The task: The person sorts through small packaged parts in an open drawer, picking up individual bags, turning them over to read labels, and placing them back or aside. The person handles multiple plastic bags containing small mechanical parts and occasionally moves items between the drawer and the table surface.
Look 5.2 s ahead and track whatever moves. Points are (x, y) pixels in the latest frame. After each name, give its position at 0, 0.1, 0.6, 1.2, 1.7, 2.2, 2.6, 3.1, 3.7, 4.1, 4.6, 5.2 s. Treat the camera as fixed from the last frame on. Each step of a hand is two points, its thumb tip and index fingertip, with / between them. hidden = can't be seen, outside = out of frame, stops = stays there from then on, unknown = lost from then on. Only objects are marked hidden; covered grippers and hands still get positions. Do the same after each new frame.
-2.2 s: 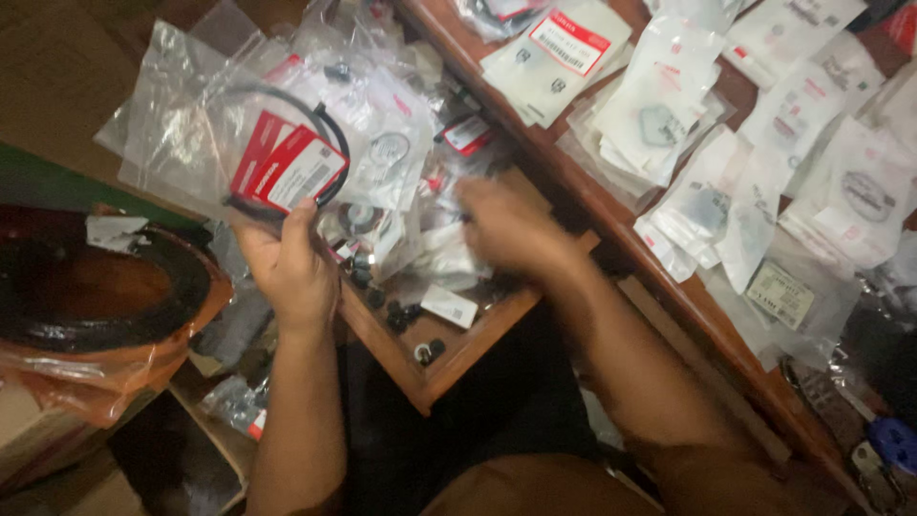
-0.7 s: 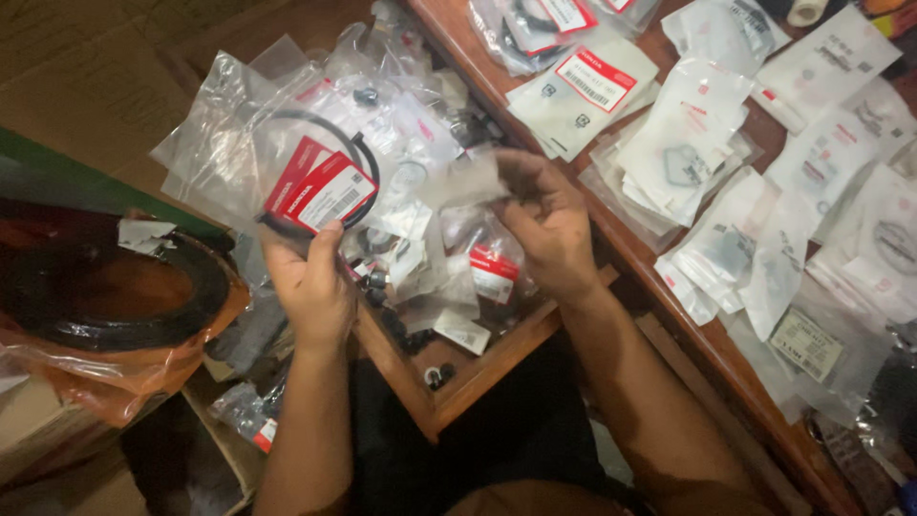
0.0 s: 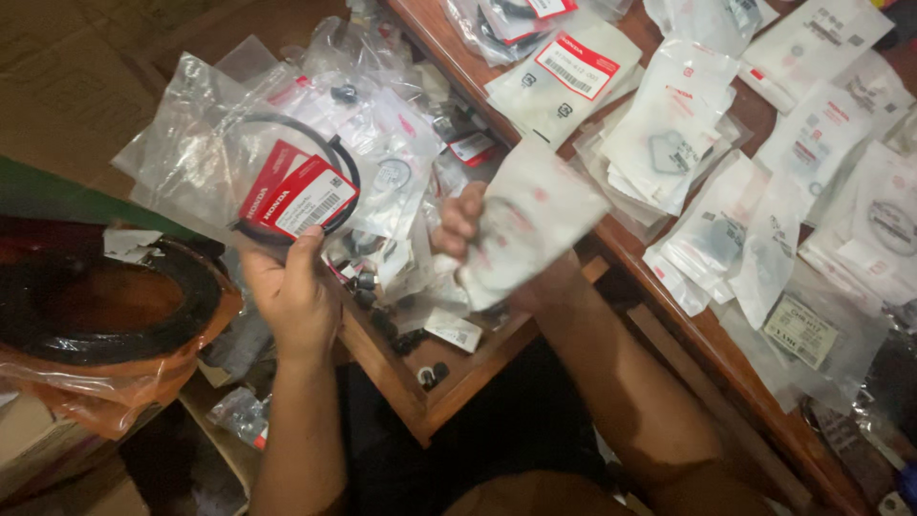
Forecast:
bunch of clear bags with black gaskets and red Honda labels: (281, 178) (281, 175) (287, 177) (287, 179) (287, 176) (288, 177) (288, 177) (288, 175) (284, 177) (431, 260) (464, 269) (585, 246)
white translucent packet with a large O-ring: (527, 222) (479, 236) (456, 200) (478, 177) (484, 172) (485, 171) (487, 170) (535, 179) (892, 222) (892, 222) (892, 222) hidden
left hand: (312, 228)/(279, 191) (315, 229)/(277, 190) (317, 231)/(278, 192) (320, 230)/(283, 192) (318, 229)/(281, 193) (319, 229)/(280, 189) (319, 229)/(282, 189) (317, 229)/(282, 193) (316, 227)/(278, 190) (396, 291)/(412, 251) (458, 194)/(455, 166) (310, 157)/(320, 161)
right hand: (530, 222)/(478, 214) (515, 219)/(487, 199) (495, 190)/(485, 179) (519, 179)/(487, 163) (523, 179)/(489, 149) unknown

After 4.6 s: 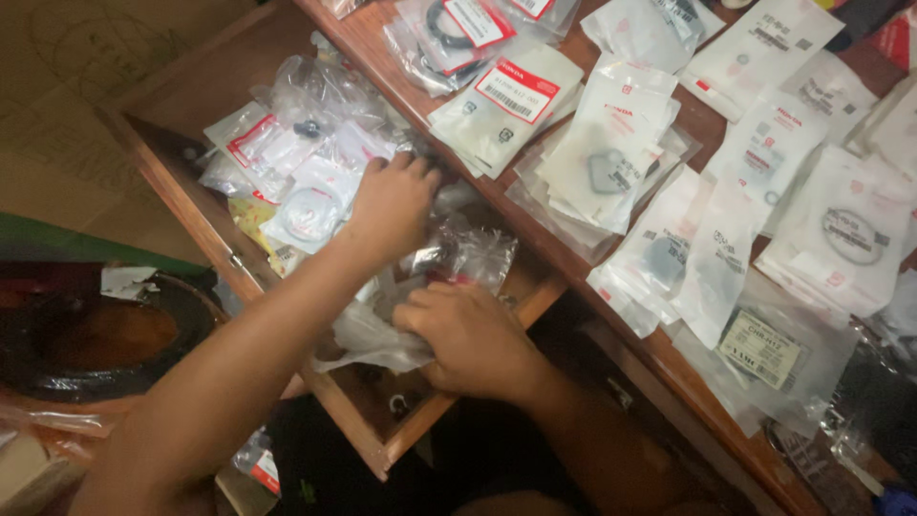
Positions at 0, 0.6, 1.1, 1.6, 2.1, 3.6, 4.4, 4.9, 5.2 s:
bunch of clear bags with black gaskets and red Honda labels: (430, 294) (551, 265) (549, 265) (579, 260) (585, 263) (571, 260) (555, 263) stops
clear bag with a black curved seal and white label back: hidden hidden hidden hidden hidden (350, 206) (375, 265) (303, 187) (368, 263)
small clear bag with a black ring and red label: (442, 300) (442, 300) (442, 300) (442, 300) (454, 305) (384, 231) hidden hidden hidden
bunch of small white and clear parts packets: (371, 293) (371, 293) (377, 243) (368, 214) (368, 208) hidden hidden hidden hidden
left hand: (434, 217)/(429, 189) (264, 196)/(277, 198) (391, 285)/(400, 274) (374, 168)/(355, 162) (485, 263)/(498, 238) (332, 171)/(329, 152) (368, 223)/(387, 202) (277, 182)/(273, 167) (348, 261)/(359, 238)
right hand: (411, 353)/(404, 332) (522, 276)/(532, 244) (523, 270)/(533, 242) (550, 275)/(554, 246) (559, 275)/(565, 246) (527, 279)/(544, 279) (534, 278)/(533, 254) stops

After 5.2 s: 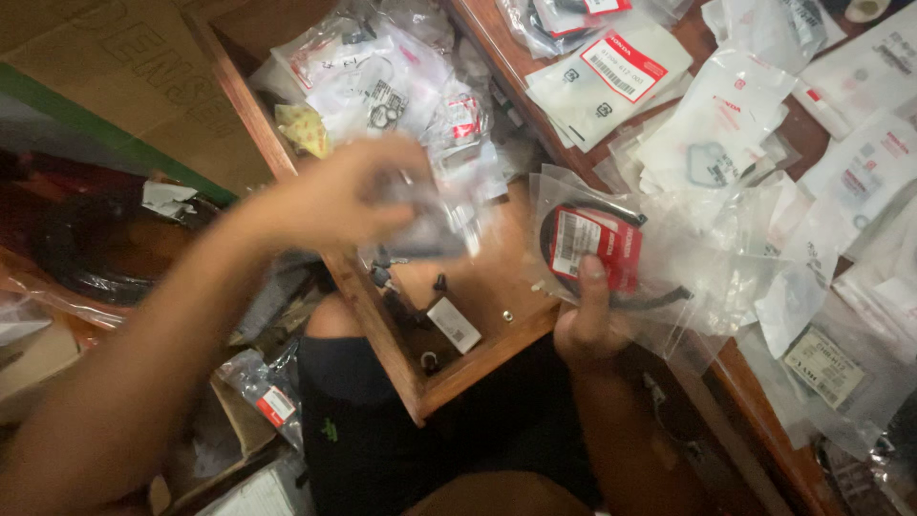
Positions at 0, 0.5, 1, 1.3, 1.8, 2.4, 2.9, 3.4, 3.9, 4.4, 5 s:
bunch of clear bags with black gaskets and red Honda labels: (619, 251) (620, 253) (629, 257) (626, 254) (565, 212) (581, 221) (585, 221) stops
clear bag with a black curved seal and white label back: (430, 218) (444, 272) (417, 320) (447, 336) (413, 299) (430, 307) (387, 198) (446, 318) (409, 197) (475, 330) (478, 247)
small clear packet with a dark grommet: (430, 201) (430, 201) (430, 201) (430, 201) (430, 201) (429, 194) hidden hidden hidden (398, 148) (398, 148)
left hand: (411, 212)/(425, 192) (435, 247)/(443, 235) (430, 287)/(458, 278) (456, 328)/(464, 315) (423, 272)/(433, 255) (423, 285)/(432, 271) (398, 164)/(415, 154) (429, 297)/(431, 288) (405, 172)/(415, 160) (457, 324)/(451, 323) (455, 213)/(451, 212)
right hand: (589, 263)/(598, 239) (593, 257)/(614, 245) (584, 267)/(589, 263) (583, 263)/(595, 265) (551, 234)/(553, 216) (558, 238)/(563, 222) (561, 239)/(567, 219) (564, 240)/(586, 211) (564, 242)/(590, 211) (562, 240)/(584, 211) (565, 236)/(568, 215)

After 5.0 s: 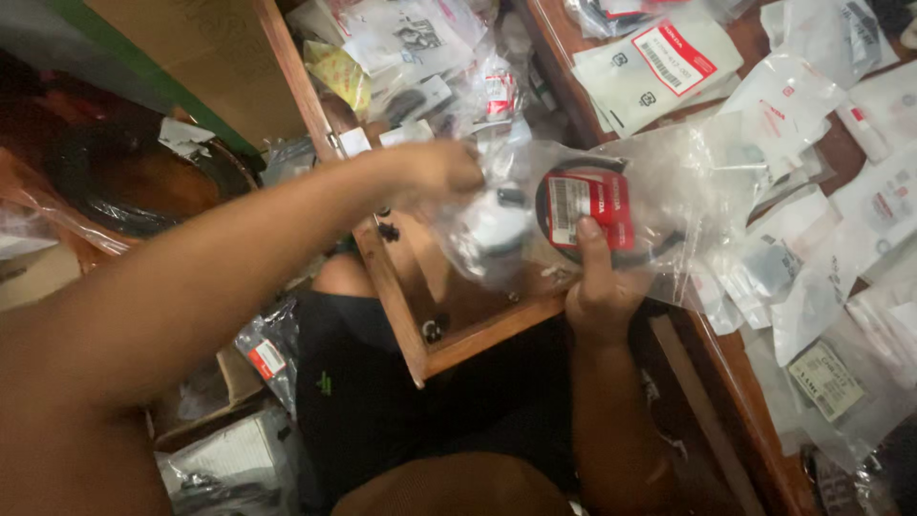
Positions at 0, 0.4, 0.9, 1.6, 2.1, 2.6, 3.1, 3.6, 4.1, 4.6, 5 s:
bunch of clear bags with black gaskets and red Honda labels: (610, 206) (610, 206) (613, 202) (611, 196) (602, 194) (615, 199) (595, 193) (594, 199) (609, 201) (566, 179) (545, 181)
clear bag with a black curved seal and white label back: (490, 229) (473, 291) (461, 187) (458, 253) (515, 211) (453, 264) (461, 176) (455, 288) (406, 150) (452, 248) (458, 248)
small clear packet with a dark grommet: (429, 114) (429, 114) (429, 114) (429, 114) (429, 114) (429, 114) (429, 114) (429, 114) (423, 35) hidden hidden
left hand: (473, 192)/(468, 191) (451, 287)/(450, 284) (460, 163)/(451, 156) (450, 235)/(438, 220) (493, 169)/(483, 182) (437, 224)/(436, 221) (457, 157)/(461, 130) (436, 254)/(439, 245) (397, 108)/(398, 104) (441, 210)/(466, 196) (427, 258)/(447, 191)
right hand: (585, 225)/(591, 203) (588, 224)/(600, 202) (587, 228)/(613, 200) (591, 231)/(605, 207) (596, 229)/(607, 207) (598, 228)/(608, 205) (600, 228)/(609, 204) (597, 225)/(612, 197) (596, 228)/(601, 208) (560, 208)/(577, 189) (534, 217)/(549, 195)

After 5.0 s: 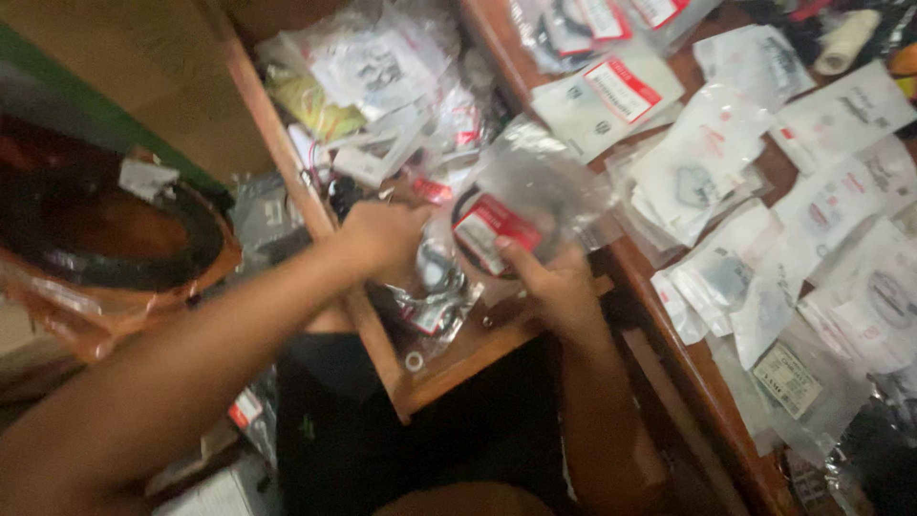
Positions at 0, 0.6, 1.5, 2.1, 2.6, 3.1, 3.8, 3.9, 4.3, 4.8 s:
bunch of clear bags with black gaskets and red Honda labels: (513, 215) (507, 210) (496, 189) (503, 200) (435, 173) (526, 249) (508, 254) stops
clear bag with a black curved seal and white label back: (434, 275) (441, 296) (454, 317) (448, 306) (438, 306) stops
small white packet with QR code: (472, 180) (472, 180) (472, 180) (472, 180) (472, 180) (472, 180) (489, 179) (489, 169) (450, 177) (446, 183)
left hand: (404, 287)/(421, 219) (410, 287)/(424, 251) (428, 310)/(421, 296) (439, 283)/(419, 226) (406, 191)/(409, 168) (510, 259)/(510, 247) (455, 211)/(465, 174) (454, 202)/(457, 180) (414, 147)/(430, 153) (442, 212)/(441, 175)
right hand: (506, 241)/(519, 219) (511, 221)/(513, 203) (542, 209)/(545, 195) (537, 209)/(546, 188) (476, 328)/(504, 299) (446, 337)/(463, 341) (473, 301)/(479, 292) (491, 270)/(494, 261) (493, 199)/(521, 132) (497, 210)/(496, 201)

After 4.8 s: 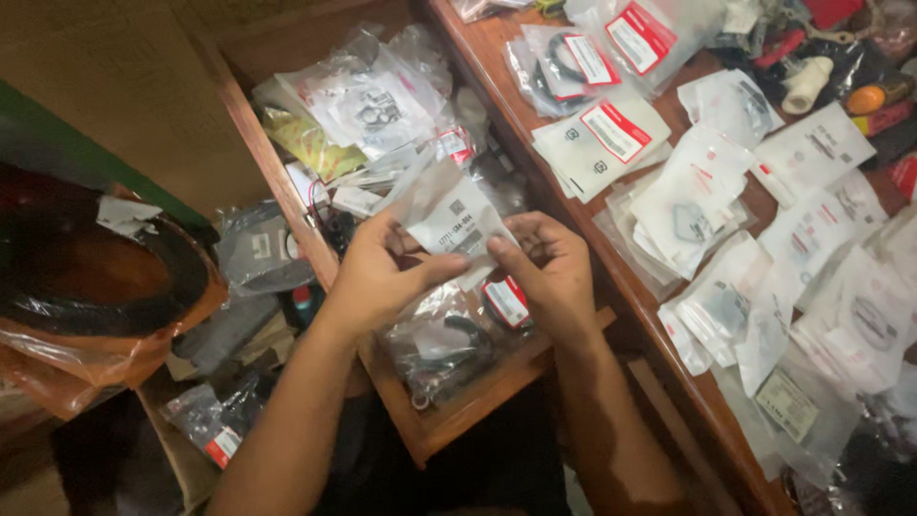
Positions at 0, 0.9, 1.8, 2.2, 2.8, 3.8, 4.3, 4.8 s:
small white packet with QR code: (451, 222) (434, 237) (328, 113) stops
small red plastic packet: hidden hidden (452, 221) (455, 198) (468, 250) (478, 235) (474, 227) (463, 223)
left hand: (442, 247)/(440, 210) (433, 236)/(435, 223) (432, 222)/(435, 208) (443, 205)/(431, 198) (458, 250)/(467, 234) (432, 234)/(445, 225) (433, 235)/(445, 215) (421, 237)/(434, 226)
right hand: (496, 244)/(495, 235) (481, 255)/(496, 218) (550, 249)/(559, 230) (534, 241)/(538, 231) (507, 242)/(505, 225) (513, 242)/(512, 226) (518, 244)/(520, 228) (525, 244)/(515, 236)

